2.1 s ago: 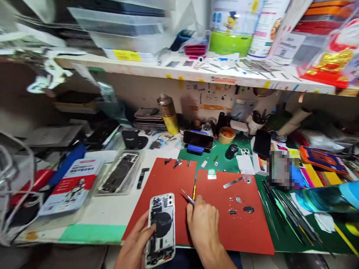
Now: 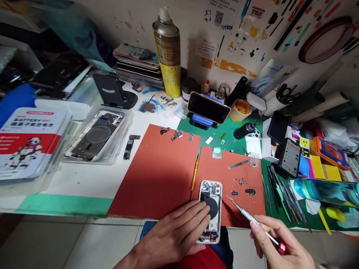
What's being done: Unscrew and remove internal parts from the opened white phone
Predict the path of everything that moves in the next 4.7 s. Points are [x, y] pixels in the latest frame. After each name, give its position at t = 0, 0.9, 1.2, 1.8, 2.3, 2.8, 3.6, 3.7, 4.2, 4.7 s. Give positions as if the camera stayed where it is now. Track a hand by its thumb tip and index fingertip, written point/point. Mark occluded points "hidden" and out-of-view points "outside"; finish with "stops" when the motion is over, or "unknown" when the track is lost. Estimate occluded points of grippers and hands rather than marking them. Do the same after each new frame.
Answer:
silver screwdriver with red cap: [255, 223] [186, 215] [157, 184] [180, 171] [187, 171] [194, 172] stops
gold screwdriver: [195, 173] [195, 173] [195, 173] [215, 176] [277, 229] [241, 199] [234, 198] [234, 198] [233, 197] [226, 194]
left hand: [205, 243]/[209, 220] [178, 226]/[194, 215] [162, 188]/[161, 201] [181, 172]/[178, 180] [198, 165]/[193, 167] [205, 254]/[202, 222] [204, 248]/[202, 221] stops

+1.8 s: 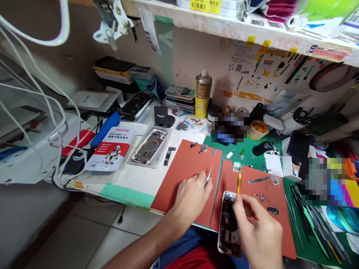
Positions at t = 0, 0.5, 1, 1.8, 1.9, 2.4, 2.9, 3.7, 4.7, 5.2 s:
silver screwdriver with red cap: [208, 178] [213, 179] [218, 180] stops
gold screwdriver: [239, 183] [302, 239] [263, 207] [257, 206] [256, 206] [255, 205] [249, 201] [246, 197] [244, 196] [247, 198]
left hand: [208, 179]/[205, 186] [221, 175]/[216, 177] [230, 258]/[226, 228] [229, 255]/[226, 229] stops
right hand: [237, 199]/[237, 201] [311, 239]/[310, 242] [259, 214]/[266, 202] [255, 213]/[260, 201] [254, 213]/[259, 201] [253, 210]/[257, 200] [250, 205]/[252, 195] [246, 203]/[242, 199] stops

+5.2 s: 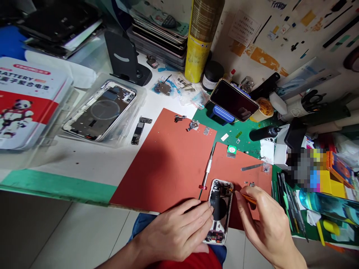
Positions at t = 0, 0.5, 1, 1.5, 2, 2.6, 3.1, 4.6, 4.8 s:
gold screwdriver: [247, 197] [248, 196] [260, 196] [274, 204] [288, 225] [287, 226] [288, 227] [273, 221] [259, 215]
left hand: [211, 249]/[212, 220] [211, 249]/[212, 220] [216, 201]/[222, 197] [240, 190]/[234, 195] [244, 174]/[236, 176] [243, 172]/[232, 175] [241, 172]/[234, 174] [217, 245]/[222, 222] [211, 252]/[217, 228]
right hand: [242, 202]/[240, 195] [243, 201]/[243, 190] [260, 196]/[264, 191] [279, 206]/[276, 199] [294, 226]/[290, 218] [291, 227]/[288, 218] [296, 227]/[289, 219] [270, 224]/[278, 216] [256, 217]/[261, 210]

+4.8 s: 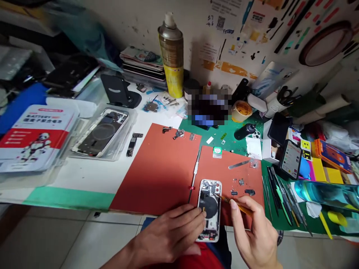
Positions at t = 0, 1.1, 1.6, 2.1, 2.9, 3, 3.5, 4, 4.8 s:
gold screwdriver: [238, 205] hidden hidden hidden [219, 201] [220, 200] [219, 200] [219, 198] [220, 195]
left hand: [201, 248]/[206, 225] [201, 254]/[209, 240] unknown
right hand: [236, 209]/[239, 201] [221, 209]/[214, 211] [217, 199]/[218, 203] [228, 204]/[220, 202] [217, 207]/[212, 202] [216, 204]/[213, 202] [219, 205]/[214, 200] [216, 198]/[214, 195] [218, 200]/[217, 195]

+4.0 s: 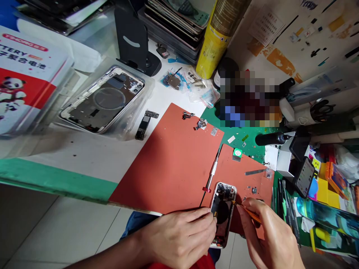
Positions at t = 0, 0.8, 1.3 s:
gold screwdriver: [251, 214] [250, 210] [262, 211]
left hand: [209, 245]/[216, 233] [209, 245]/[216, 233] [218, 232]/[225, 222]
right hand: [247, 214]/[244, 209] [246, 214]/[246, 209] [258, 211]/[262, 205]

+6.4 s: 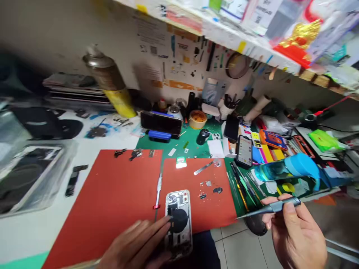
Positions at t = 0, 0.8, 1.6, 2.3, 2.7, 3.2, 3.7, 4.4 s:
opened white phone: [179, 223] [176, 227] [175, 226] [175, 226] [175, 226] [175, 226] [164, 226] [179, 232]
dark grey screwdriver: [272, 208] [201, 198] [188, 201] [186, 199] [187, 199] [188, 200] [212, 193] [239, 208]
left hand: [161, 251]/[167, 230] outside/[168, 239] outside/[167, 239] outside/[168, 239] outside/[167, 238] outside/[168, 239] [157, 223]/[167, 217] [195, 194]/[198, 199]
right hand: [287, 206]/[281, 201] [201, 207]/[203, 189] [189, 208]/[182, 200] [187, 206]/[182, 199] [187, 205]/[183, 198] [187, 205]/[184, 196] [209, 192]/[220, 183] [242, 202]/[247, 199]

